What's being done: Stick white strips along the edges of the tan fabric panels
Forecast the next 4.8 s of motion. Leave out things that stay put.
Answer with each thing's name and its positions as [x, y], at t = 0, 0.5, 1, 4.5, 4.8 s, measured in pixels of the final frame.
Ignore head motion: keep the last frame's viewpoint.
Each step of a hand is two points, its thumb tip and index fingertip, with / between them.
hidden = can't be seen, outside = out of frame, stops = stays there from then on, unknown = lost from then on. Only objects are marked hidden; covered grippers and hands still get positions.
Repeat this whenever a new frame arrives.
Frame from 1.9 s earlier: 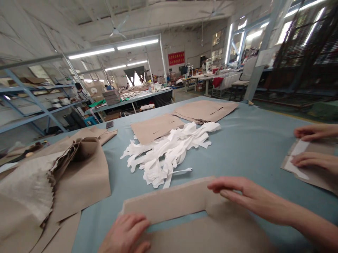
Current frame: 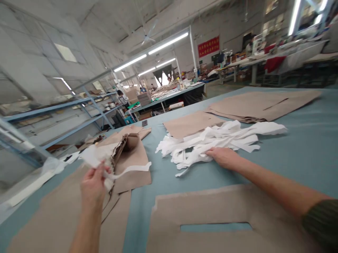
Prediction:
white strip with curved ends: [117, 175] [173, 178] [176, 169] [240, 242] [170, 231]
left hand: [104, 163]/[104, 167] [166, 189]/[162, 202] [156, 195]/[157, 201] outside [171, 239]/[173, 232]
right hand: [208, 156]/[204, 157] [176, 181]/[173, 169] [190, 162]/[183, 151] unknown

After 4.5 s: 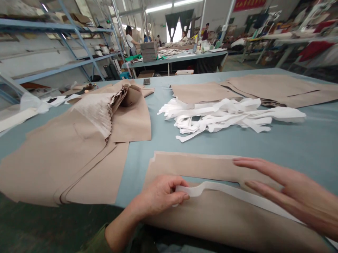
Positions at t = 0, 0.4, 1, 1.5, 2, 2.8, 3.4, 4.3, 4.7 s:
white strip with curved ends: [244, 196] [171, 179] [193, 169] [187, 166] [160, 157] stops
left hand: [184, 197]/[189, 196] [172, 184]/[173, 179] [153, 179]/[154, 177] [151, 176]/[151, 162] [152, 177]/[153, 161] [153, 175]/[154, 162] [153, 175]/[153, 162] [152, 176]/[157, 160] [153, 177]/[156, 160]

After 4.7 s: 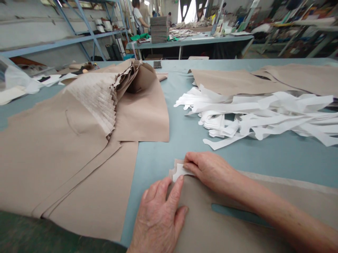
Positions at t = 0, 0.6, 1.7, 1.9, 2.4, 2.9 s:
white strip with curved ends: [182, 170] [180, 169] [177, 170] [177, 170] [177, 169] [179, 163]
left hand: [175, 201]/[181, 178] [175, 202]/[181, 178] [175, 201]/[180, 179] [176, 201]/[180, 179] [176, 203]/[179, 182] [180, 183]/[185, 168]
right hand: [185, 164]/[189, 170] [185, 161]/[188, 168] [185, 161]/[186, 165] [185, 161]/[186, 165] [184, 162]/[186, 165] [180, 162]/[183, 163]

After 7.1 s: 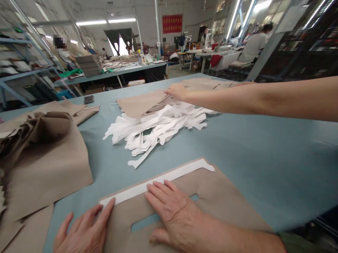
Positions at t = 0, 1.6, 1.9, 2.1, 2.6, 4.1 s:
white strip with curved ends: [157, 181] [167, 178] [161, 182] [162, 183] [160, 184] [160, 185]
right hand: [150, 247]/[146, 197] [211, 185]/[206, 162] [196, 188]/[192, 162] [132, 230]/[117, 211] [105, 215]/[106, 216] [108, 212]/[101, 218]

